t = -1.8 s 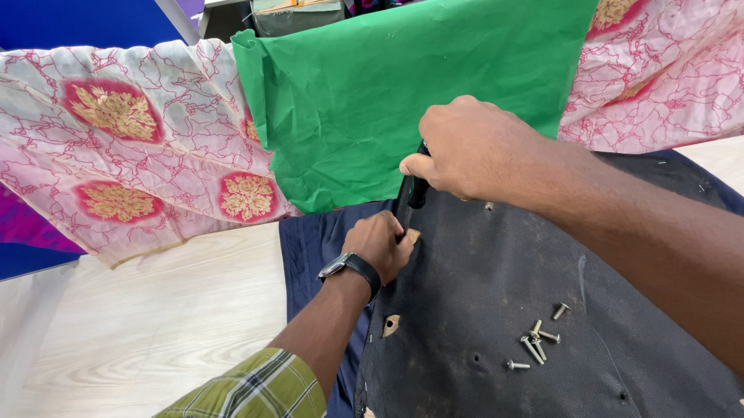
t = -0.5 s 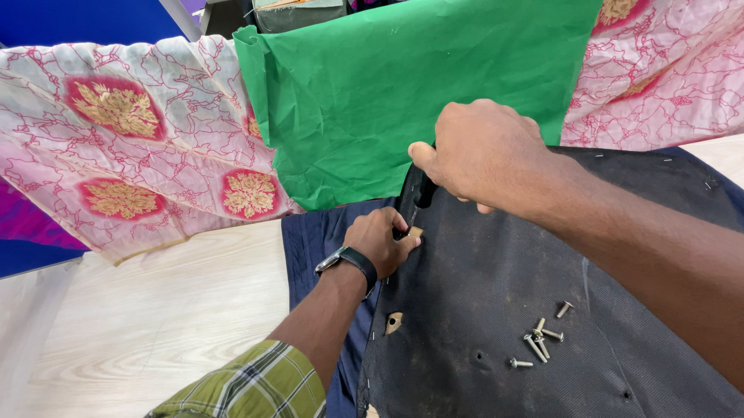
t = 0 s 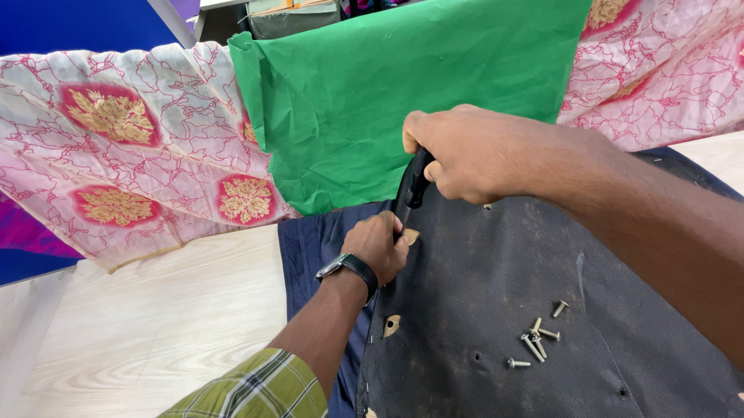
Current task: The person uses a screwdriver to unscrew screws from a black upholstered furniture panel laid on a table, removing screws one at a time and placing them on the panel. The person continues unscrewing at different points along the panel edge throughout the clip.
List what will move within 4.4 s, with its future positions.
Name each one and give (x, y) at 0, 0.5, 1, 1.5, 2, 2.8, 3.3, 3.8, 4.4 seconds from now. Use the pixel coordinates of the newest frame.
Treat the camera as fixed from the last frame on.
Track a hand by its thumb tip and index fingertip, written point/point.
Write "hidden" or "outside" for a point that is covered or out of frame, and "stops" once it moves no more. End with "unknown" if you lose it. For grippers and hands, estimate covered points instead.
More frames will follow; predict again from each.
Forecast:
black-handled screwdriver: (416, 189) (423, 189) (423, 190) (417, 193) (417, 202) (416, 196) (412, 208) (406, 192) (416, 198)
left hand: (402, 238)/(396, 232) (403, 242)/(397, 235) (409, 232)/(406, 234) (417, 238)/(402, 240) (410, 237)/(406, 235) (418, 238)/(401, 232) (410, 234)/(407, 237) (406, 237)/(403, 234) (416, 237)/(403, 238)
right hand: (438, 171)/(424, 148) (430, 173)/(460, 165) (425, 176)/(453, 163) (407, 176)/(458, 177) (415, 162)/(457, 194) (412, 175)/(452, 174) (403, 172)/(434, 171) (406, 185)/(421, 165) (402, 159)/(445, 177)

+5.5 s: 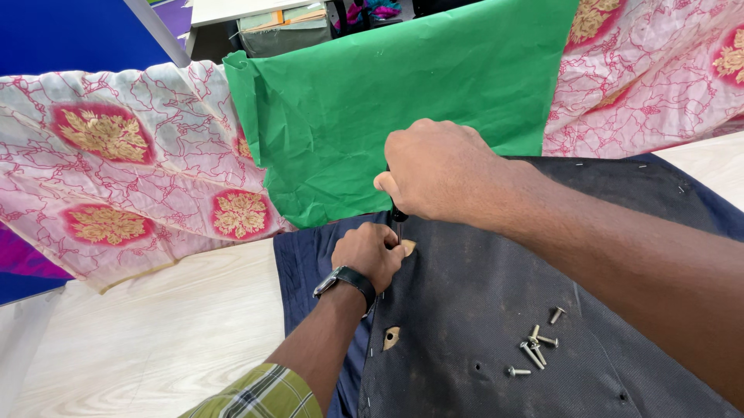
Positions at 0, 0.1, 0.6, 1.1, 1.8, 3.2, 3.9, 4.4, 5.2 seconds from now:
black-handled screwdriver: (399, 214) (399, 215) (407, 214) (397, 205) (398, 214) (400, 203) (406, 210) (400, 207) (423, 204)
right hand: (384, 187)/(421, 185) (380, 183)/(417, 181) (387, 174)/(436, 187) (400, 189)/(404, 169) (383, 175)/(417, 181) (393, 185)/(420, 169) (395, 173)/(434, 184) (415, 202)/(411, 168) (424, 168)/(460, 196)

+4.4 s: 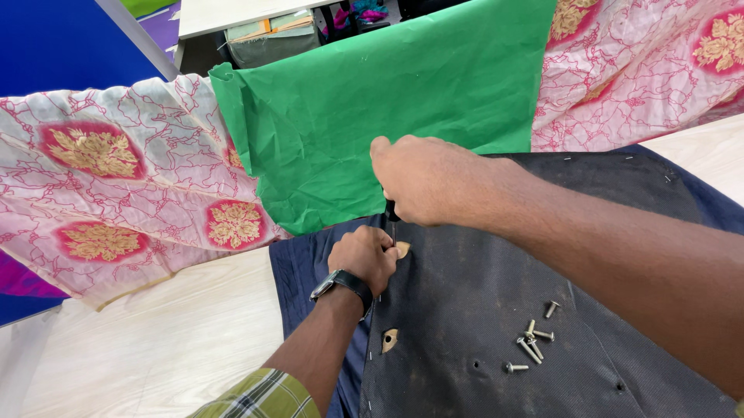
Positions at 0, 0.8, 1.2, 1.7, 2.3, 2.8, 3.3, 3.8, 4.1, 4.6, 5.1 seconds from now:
black-handled screwdriver: (392, 210) (414, 206) (412, 212) (398, 211) (397, 217) (413, 216) (392, 211) (393, 211) (399, 228) (401, 233) (401, 208)
right hand: (407, 205)/(402, 171) (414, 170)/(451, 197) (404, 192)/(443, 191) (396, 201)/(420, 181) (399, 193)/(419, 210) (424, 192)/(452, 214) (404, 213)/(402, 185) (389, 190)/(420, 180) (394, 191)/(423, 209) (407, 208)/(446, 231) (416, 213)/(414, 181)

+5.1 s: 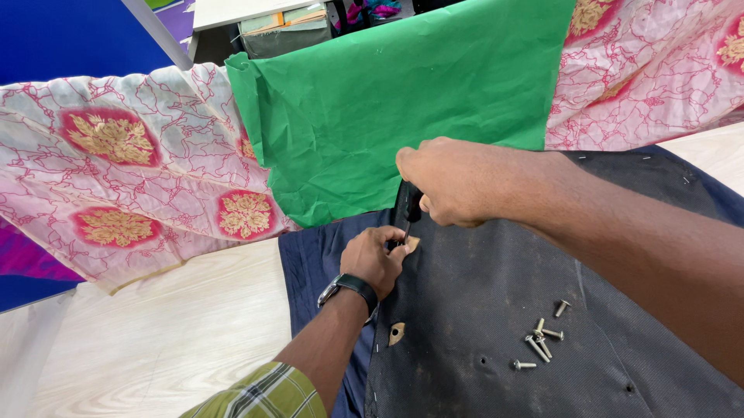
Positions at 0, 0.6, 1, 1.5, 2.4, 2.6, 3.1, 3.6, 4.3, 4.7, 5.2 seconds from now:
black-handled screwdriver: (413, 206) (408, 216) (407, 229) (421, 220) (412, 211) (416, 210) (435, 216) (420, 210) (423, 202) (435, 210) (414, 206)
right hand: (428, 210)/(427, 178) (415, 201)/(445, 206) (412, 207)/(426, 221) (415, 210)/(440, 192) (408, 190)/(441, 204) (419, 188)/(440, 204) (439, 193)/(485, 221) (432, 211)/(430, 176) (426, 182)/(454, 199) (447, 188)/(472, 213) (433, 206)/(425, 177)

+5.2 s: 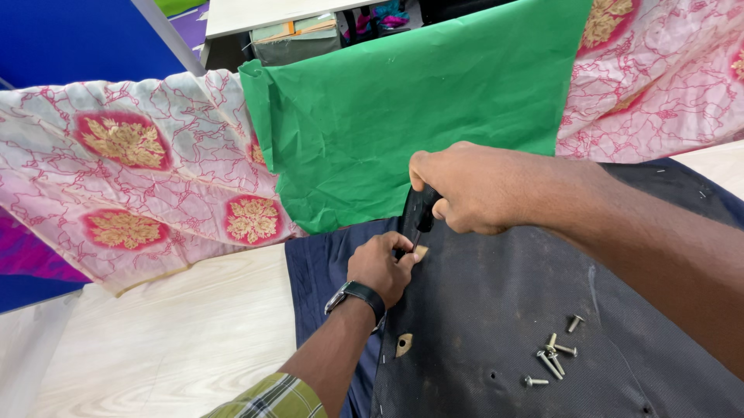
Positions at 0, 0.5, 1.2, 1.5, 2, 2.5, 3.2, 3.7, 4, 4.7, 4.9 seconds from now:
black-handled screwdriver: (427, 216) (411, 211) (427, 213) (432, 209) (424, 208) (418, 215) (437, 228) (424, 213) (418, 221) (427, 228) (437, 228)
right hand: (446, 217)/(438, 186) (408, 191)/(440, 202) (432, 179)/(464, 211) (438, 207)/(442, 175) (426, 193)/(468, 198) (420, 194)/(448, 214) (434, 215)/(492, 227) (430, 214)/(421, 188) (421, 208)/(459, 205) (441, 210)/(452, 228) (447, 206)/(473, 232)

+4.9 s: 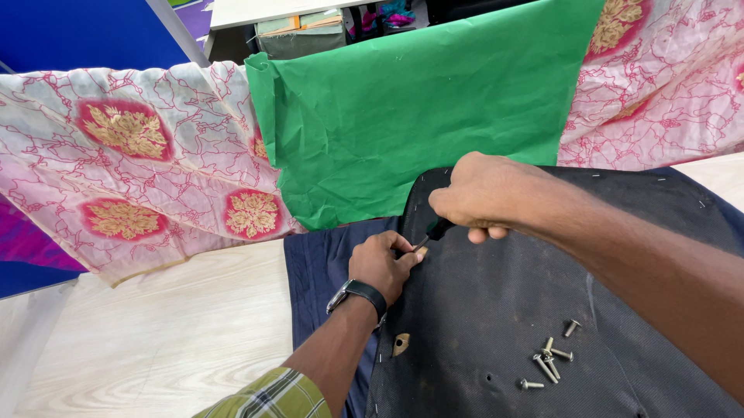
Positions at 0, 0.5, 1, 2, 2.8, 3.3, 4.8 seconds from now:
black-handled screwdriver: (438, 228) (427, 219) (435, 213) (433, 216) (410, 234) (413, 233) (417, 224)
right hand: (449, 206)/(475, 232) (438, 223)/(434, 181) (445, 198)/(486, 189) (449, 226)/(446, 188) (407, 205)/(422, 206) (406, 211)/(412, 216) (425, 213)/(445, 199)

